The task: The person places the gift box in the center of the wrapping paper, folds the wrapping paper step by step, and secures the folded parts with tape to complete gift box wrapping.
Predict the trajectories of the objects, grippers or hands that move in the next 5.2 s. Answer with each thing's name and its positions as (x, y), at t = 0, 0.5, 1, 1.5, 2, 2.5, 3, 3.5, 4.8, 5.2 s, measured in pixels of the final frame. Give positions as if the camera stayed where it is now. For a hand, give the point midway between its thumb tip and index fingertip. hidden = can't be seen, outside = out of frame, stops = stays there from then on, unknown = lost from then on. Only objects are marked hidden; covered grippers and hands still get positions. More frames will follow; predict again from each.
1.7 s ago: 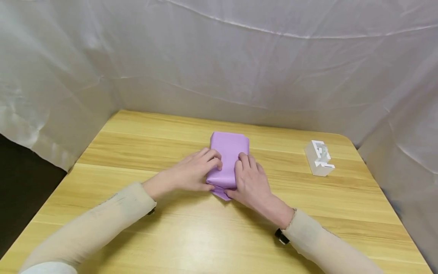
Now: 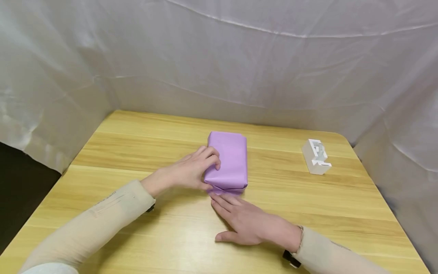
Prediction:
left hand: (216, 179) (216, 179) (215, 179) (216, 179) (216, 180) (216, 179) (215, 197) (217, 197) (220, 186) (220, 179)
right hand: (215, 218) (219, 220) (222, 222) (225, 223) (235, 183) (233, 176) (233, 175) unknown

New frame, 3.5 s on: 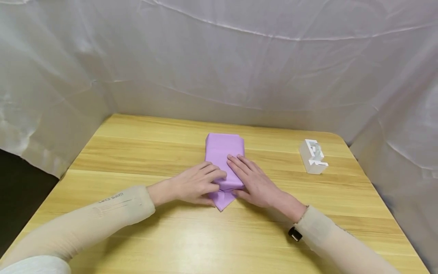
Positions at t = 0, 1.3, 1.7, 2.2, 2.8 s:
left hand: (216, 198) (218, 187) (218, 180) stops

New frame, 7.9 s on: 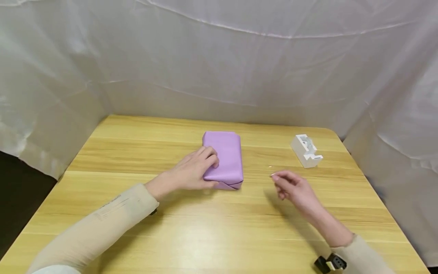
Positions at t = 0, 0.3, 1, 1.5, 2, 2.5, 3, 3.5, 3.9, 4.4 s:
piece of clear tape: (270, 171) (229, 180) (218, 177) (219, 178) (219, 179) (220, 179) (220, 179) (221, 180) hidden hidden
right hand: (273, 178) (235, 186) (221, 180) (221, 184) (221, 188) (221, 188) (222, 187) (227, 192) (246, 165) (236, 154)

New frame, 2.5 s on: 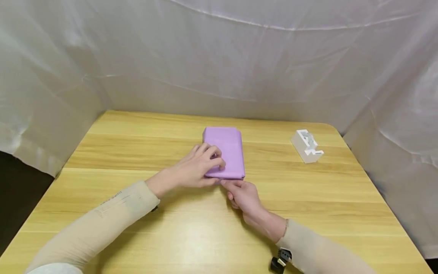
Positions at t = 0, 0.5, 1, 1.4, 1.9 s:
right hand: (222, 184) (223, 184) (229, 188) (248, 162) (237, 151)

